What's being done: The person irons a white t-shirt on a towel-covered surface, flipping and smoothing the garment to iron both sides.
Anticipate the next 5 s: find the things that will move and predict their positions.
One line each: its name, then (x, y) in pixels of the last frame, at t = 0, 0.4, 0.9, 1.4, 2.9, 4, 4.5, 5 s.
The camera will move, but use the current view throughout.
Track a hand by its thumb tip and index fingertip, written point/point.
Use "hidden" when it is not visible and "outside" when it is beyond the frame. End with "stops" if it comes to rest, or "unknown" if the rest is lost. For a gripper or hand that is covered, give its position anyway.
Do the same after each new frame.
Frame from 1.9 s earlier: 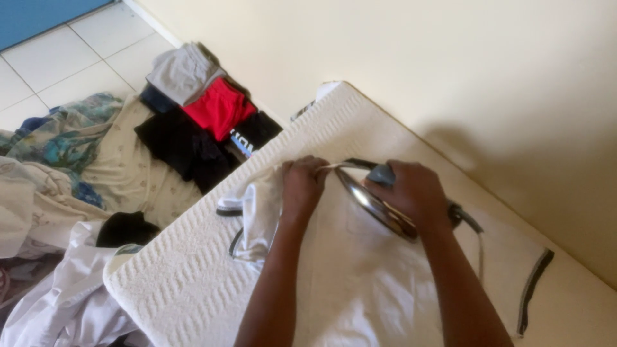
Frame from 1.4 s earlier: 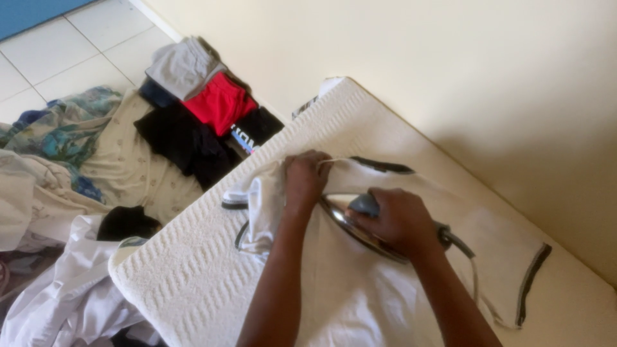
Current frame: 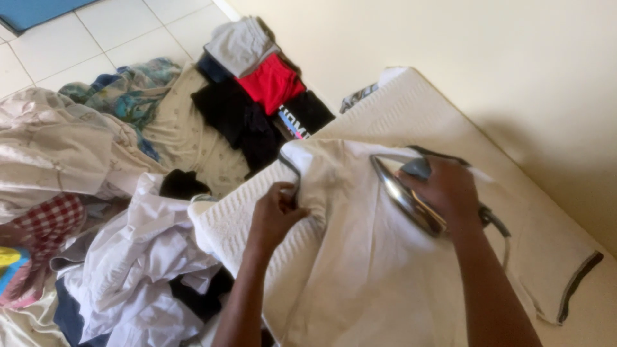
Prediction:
clothes iron: (420, 197) (424, 195) (427, 194) (410, 188) (327, 172) (395, 234) (395, 258) (376, 257)
white t-shirt with dark trim: (405, 265) (409, 265) (411, 262) (412, 257) (416, 256) (421, 267) stops
left hand: (306, 212)/(292, 187) (287, 169)/(273, 150) (304, 150)/(300, 147) (294, 144)/(285, 138) (294, 200)/(289, 199) (326, 214)/(331, 207) (319, 204)/(320, 195) (319, 202)/(321, 195)
right hand: (397, 174)/(422, 172) (401, 174)/(427, 169) (404, 173)/(431, 171) (389, 170)/(413, 165) (308, 158)/(328, 146) (377, 205)/(401, 207) (376, 232)/(400, 231) (360, 242)/(381, 237)

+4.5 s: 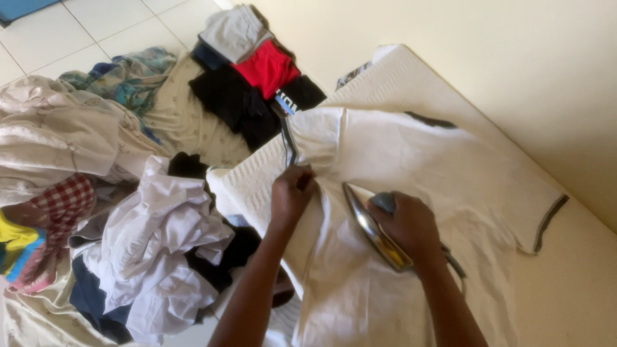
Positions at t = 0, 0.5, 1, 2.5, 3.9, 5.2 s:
clothes iron: (386, 227) (368, 227) (377, 241) (455, 255) (480, 314) (483, 255)
white t-shirt with dark trim: (415, 231) (412, 232) (410, 235) (397, 234) (368, 225) (403, 251)
left hand: (313, 182)/(314, 174) (312, 181)/(314, 174) (309, 180)/(309, 173) (383, 217)/(376, 185) (510, 245)/(514, 231) (427, 182)/(427, 165)
right hand: (367, 203)/(390, 203) (353, 214)/(372, 209) (362, 224)/(383, 223) (449, 225)/(471, 233) (474, 272)/(484, 293) (477, 220)/(495, 238)

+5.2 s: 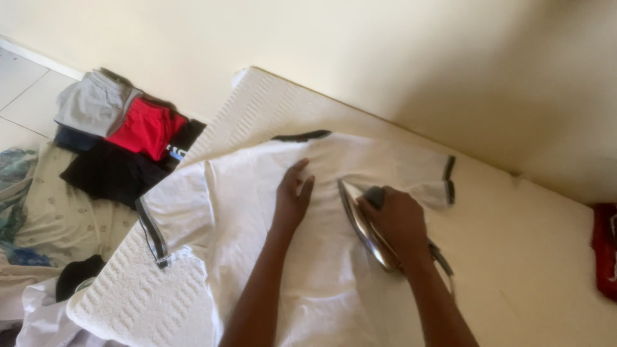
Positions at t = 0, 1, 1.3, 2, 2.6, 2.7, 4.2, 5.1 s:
clothes iron: (376, 226) (337, 213) (360, 312) outside outside outside outside (445, 321)
white t-shirt with dark trim: (313, 251) (307, 248) (315, 255) (326, 263) (322, 261) (324, 259) (322, 258) (304, 259)
left hand: (310, 178)/(306, 162) (277, 159)/(284, 150) (287, 161)/(288, 152) (247, 342)/(217, 320) (220, 316)/(215, 313) (220, 315)/(215, 310) (212, 325)/(202, 312) (339, 336)/(335, 300)
right hand: (357, 198)/(384, 205) (333, 184)/(359, 189) (343, 278)/(371, 283) (345, 312)/(380, 297) (337, 288)/(370, 279) (319, 301)/(348, 284) (334, 307)/(365, 291) (411, 250)/(436, 262)

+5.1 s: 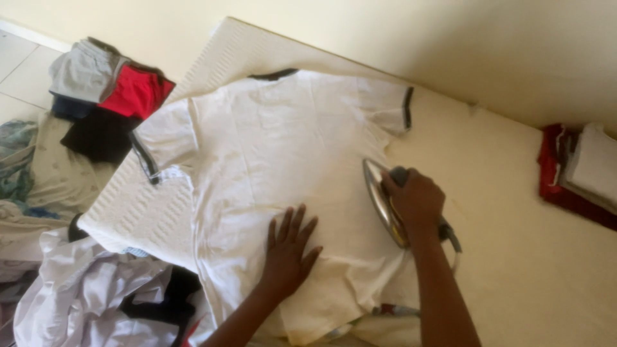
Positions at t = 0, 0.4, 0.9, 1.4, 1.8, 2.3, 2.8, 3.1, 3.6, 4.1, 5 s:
clothes iron: (391, 202) (399, 189) (488, 248) hidden hidden hidden (467, 269) stops
white t-shirt with dark trim: (289, 193) (287, 195) (283, 193) (300, 208) (288, 211) (284, 161) (250, 150) (245, 150) (247, 153) (262, 155) (255, 159)
left hand: (319, 247)/(315, 219) (320, 248)/(318, 218) (316, 252)/(315, 223) (217, 200)/(195, 192) (190, 181)/(180, 172) (153, 89)/(140, 84) (196, 242)/(166, 218) (172, 270)/(176, 258) (160, 276)/(166, 270) (184, 294)/(189, 287) (319, 247)/(321, 220)
right hand: (381, 175)/(404, 187) (387, 159)/(408, 172) (539, 277)/(525, 270) unknown

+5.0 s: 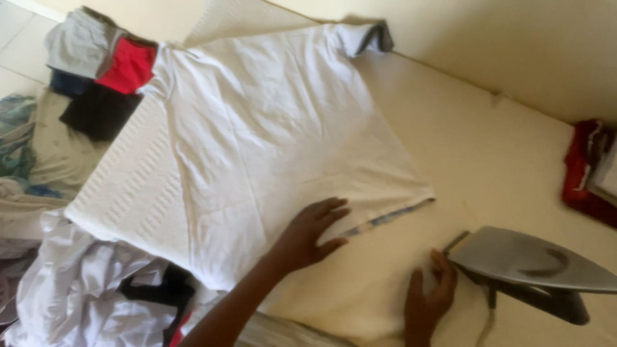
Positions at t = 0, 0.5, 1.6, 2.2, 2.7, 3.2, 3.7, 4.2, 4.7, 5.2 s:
clothes iron: (525, 270) hidden (370, 164) (369, 156) (361, 159) (344, 180) (307, 194) (286, 200) (266, 197) (277, 150)
white t-shirt with dark trim: (280, 145) (267, 147) (247, 144) (249, 146) (252, 145) (265, 139) (259, 140) (267, 141) (278, 149) (309, 147)
left hand: (344, 240)/(347, 212) (403, 242)/(406, 206) (341, 176)/(325, 145) (342, 176)/(325, 145) (339, 175)/(325, 144) (282, 194)/(268, 164) (270, 197)/(255, 169) (253, 197)/(237, 170) (242, 189)/(217, 165) (256, 116)/(234, 99)

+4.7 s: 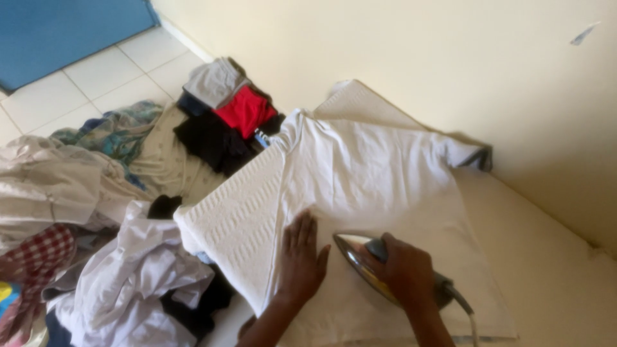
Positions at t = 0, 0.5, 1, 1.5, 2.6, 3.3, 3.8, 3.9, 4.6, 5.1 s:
clothes iron: (381, 268) (396, 231) (406, 209) (405, 198) (382, 202) (378, 216) (374, 240) (370, 232) (345, 211) (348, 234)
white t-shirt with dark trim: (376, 222) (391, 227) (395, 228) (390, 228) (393, 223) (397, 224) (408, 227) (408, 225) (395, 216) (392, 212)
left hand: (328, 245)/(315, 217) (353, 184)/(340, 164) (354, 183)/(342, 161) (355, 183)/(342, 160) (314, 159)/(314, 148) (301, 159)/(301, 149) (315, 187)/(305, 172) (313, 187)/(307, 180) (301, 220)/(299, 219) (294, 212)/(293, 211)
right hand: (360, 248)/(385, 254) (376, 206)/(400, 215) (390, 180)/(413, 192) (389, 169)/(413, 179) (361, 183)/(386, 187) (353, 195)/(380, 204) (352, 223)/(378, 225) (347, 216)/(372, 214) (324, 193)/(346, 191) (325, 220)/(345, 212)

